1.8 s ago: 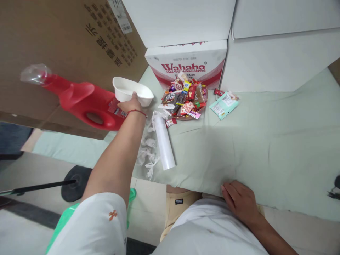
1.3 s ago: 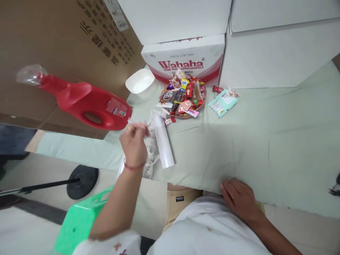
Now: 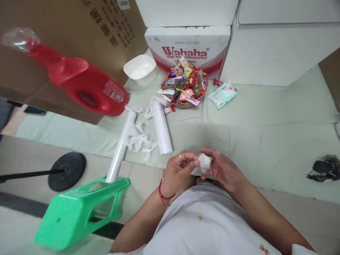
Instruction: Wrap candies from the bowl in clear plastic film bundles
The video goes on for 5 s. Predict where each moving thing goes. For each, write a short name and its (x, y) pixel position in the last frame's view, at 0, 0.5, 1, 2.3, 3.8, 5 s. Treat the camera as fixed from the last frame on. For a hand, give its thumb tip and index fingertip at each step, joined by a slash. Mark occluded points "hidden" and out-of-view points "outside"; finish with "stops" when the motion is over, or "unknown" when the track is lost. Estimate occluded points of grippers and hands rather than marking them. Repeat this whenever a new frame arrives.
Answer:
piece of clear plastic film: (205, 162) (207, 153) (220, 150) (219, 153) (225, 152) (221, 158)
left hand: (200, 161)/(198, 162) (198, 145)/(194, 150) (192, 149)/(190, 151) (208, 140)/(206, 149) (209, 139)/(206, 148) (193, 136)/(194, 143)
right hand: (214, 154)/(201, 155) (222, 151)/(221, 155) (252, 145)/(252, 152) (232, 140)/(228, 150) (241, 145)/(238, 148) (240, 152)/(236, 154)

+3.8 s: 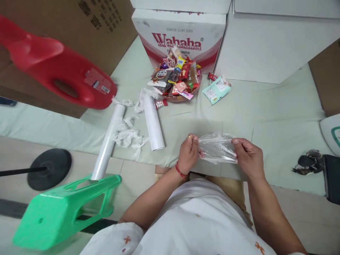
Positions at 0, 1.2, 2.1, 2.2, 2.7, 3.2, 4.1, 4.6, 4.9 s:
piece of clear plastic film: (217, 148) (213, 154) (218, 149) (223, 150) (233, 153) (227, 152) (211, 154) (203, 146) (207, 143)
left hand: (201, 135)/(198, 144) (185, 131)/(186, 139) (202, 123)/(201, 131) (197, 120)/(196, 128) (223, 141)/(225, 150) (205, 127)/(204, 132) (191, 134)/(191, 139) (181, 131)/(183, 137) (182, 127)/(184, 131)
right hand: (233, 140)/(229, 144) (232, 147)/(228, 149) (238, 150)/(232, 154) (244, 149)/(237, 155) (252, 147)/(242, 152) (255, 151)/(245, 152) (225, 128)/(211, 145) (223, 124)/(223, 129) (229, 119)/(228, 124)

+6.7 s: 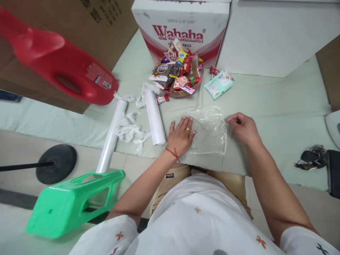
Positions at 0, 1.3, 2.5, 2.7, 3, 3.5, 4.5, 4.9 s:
yellow and dark candy stick: (178, 64) (178, 64) (178, 64) (178, 64) (178, 64) (178, 64) (172, 31) (205, 27)
left hand: (194, 131)/(193, 120) (202, 138)/(193, 119) (203, 139)/(192, 118) (203, 139)/(192, 118) (203, 139)/(192, 117) (201, 138)/(192, 118) stops
right hand: (227, 120)/(229, 123) (240, 143)/(240, 145) (213, 156)/(206, 141) (233, 157)/(226, 147) (218, 113)/(213, 113) (198, 78)/(193, 80) (175, 45)/(177, 45) (203, 41)/(204, 39)

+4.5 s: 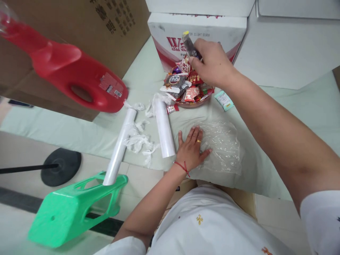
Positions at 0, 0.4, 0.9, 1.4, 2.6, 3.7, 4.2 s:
piece of clear plastic film: (219, 145) (219, 145) (219, 145) (219, 145) (219, 145) (213, 149) (215, 146)
yellow and dark candy stick: (190, 46) (222, 41) (226, 40) (232, 39) (221, 111) (211, 146) (211, 147)
dark snack packet with white edges: (175, 81) (175, 81) (175, 84) (196, 73) (214, 147) (208, 147) (209, 146)
right hand: (192, 59)/(194, 60) (219, 55)/(221, 53) (179, 96)/(176, 86) (210, 54)/(211, 58) (222, 115)/(214, 114) (213, 148)/(207, 143) (209, 150)/(207, 141)

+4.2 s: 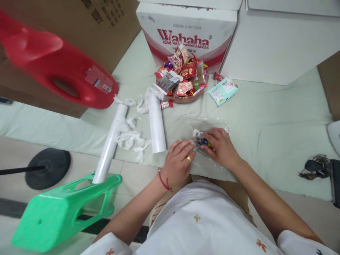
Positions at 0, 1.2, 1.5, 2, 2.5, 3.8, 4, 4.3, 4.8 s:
piece of clear plastic film: (208, 141) (207, 136) (208, 135) (209, 134) (209, 136) (209, 141) (208, 141) (210, 140) (212, 137)
yellow and dark candy stick: (203, 142) (210, 142) (209, 140) (207, 140) (210, 139) (208, 140) (208, 140) (209, 138) (213, 136)
dark snack packet with white edges: (202, 141) (207, 141) (207, 141) (206, 140) (207, 140) (207, 143) (207, 143) (208, 141) (210, 138)
left hand: (189, 158)/(199, 155) (197, 139)/(196, 146) (192, 137)/(191, 145) (187, 133)/(189, 131) (203, 149)/(212, 140) (191, 156)/(199, 148) (191, 156)/(199, 149) (197, 153)/(206, 143) (209, 150)/(217, 144)
right hand: (202, 145)/(200, 135) (224, 140)/(224, 143) (224, 134)/(227, 143) (232, 125)/(230, 125) (200, 122)/(201, 123) (230, 134)/(225, 129) (227, 134)/(220, 131) (227, 128)/(228, 130) (219, 131)/(226, 132)

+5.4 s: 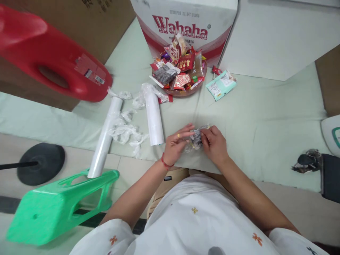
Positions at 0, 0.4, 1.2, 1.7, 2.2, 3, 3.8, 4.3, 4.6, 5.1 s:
piece of clear plastic film: (196, 138) (196, 139) (202, 136) (205, 140) (206, 137) (207, 135) (208, 142) hidden hidden hidden
yellow and dark candy stick: (197, 137) (198, 135) (203, 133) (205, 135) (206, 135) (206, 132) (208, 139) hidden hidden hidden
dark snack packet with white edges: (196, 139) (198, 138) (203, 136) (205, 140) (206, 138) (207, 137) (208, 143) hidden hidden hidden
left hand: (189, 140)/(195, 136) (180, 150)/(193, 144) (184, 149)/(200, 142) (202, 143)/(200, 146) (203, 141)/(199, 145) (204, 137)/(198, 132) (204, 137)/(203, 148) (206, 155)/(204, 160) (206, 157)/(205, 161) (155, 124)/(164, 123)
right hand: (202, 134)/(198, 132) (198, 149)/(194, 132) (202, 153)/(197, 152) (208, 141)/(206, 144) (208, 141)/(210, 148) (208, 128)/(207, 127) (209, 148)/(207, 149) unknown

